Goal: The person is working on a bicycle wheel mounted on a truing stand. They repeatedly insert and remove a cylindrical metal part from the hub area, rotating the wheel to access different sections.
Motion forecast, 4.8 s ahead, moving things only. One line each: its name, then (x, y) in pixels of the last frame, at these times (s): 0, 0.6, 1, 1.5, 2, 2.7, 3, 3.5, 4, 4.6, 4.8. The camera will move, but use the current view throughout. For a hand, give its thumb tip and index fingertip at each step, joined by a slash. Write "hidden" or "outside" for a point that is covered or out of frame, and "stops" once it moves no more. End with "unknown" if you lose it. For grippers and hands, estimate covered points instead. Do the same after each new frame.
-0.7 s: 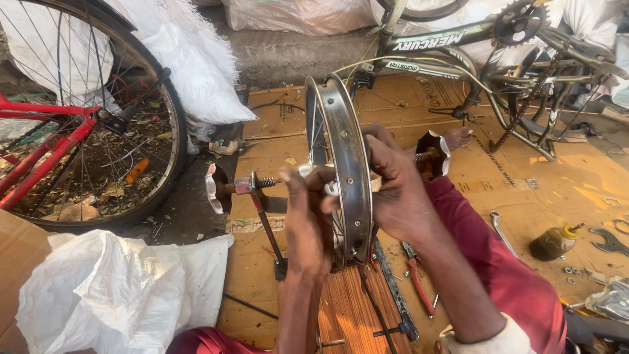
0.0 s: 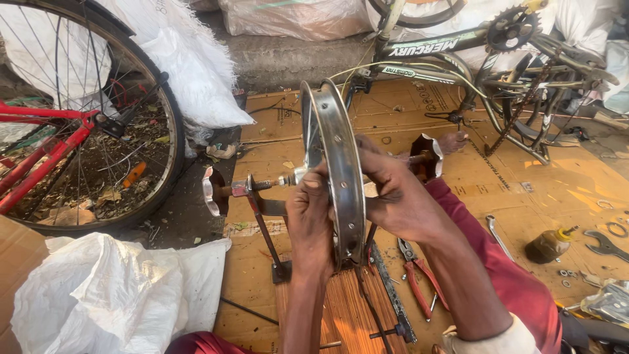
left hand: (311, 175)/(342, 166) (318, 145)/(334, 187) (347, 220)/(336, 195) (352, 218)/(329, 193) (353, 224)/(332, 200) (333, 211)/(320, 196) (337, 203)/(344, 187) (333, 188)/(335, 182) (328, 182)/(337, 171) (299, 130)/(289, 131) (302, 141)/(304, 162)
right hand: (328, 219)/(317, 171) (346, 180)/(351, 172) (364, 156)/(379, 136) (358, 155)/(351, 159) (327, 180)/(341, 153) (349, 183)/(349, 159) (348, 163)/(354, 149) (356, 157)/(350, 150) (354, 160)/(352, 152) (346, 159)/(349, 149) (345, 156)/(347, 143)

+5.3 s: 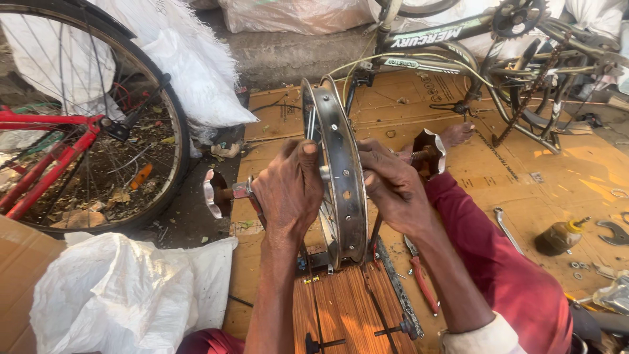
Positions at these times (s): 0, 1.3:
left hand: (309, 144)/(314, 154) (314, 159)/(312, 167)

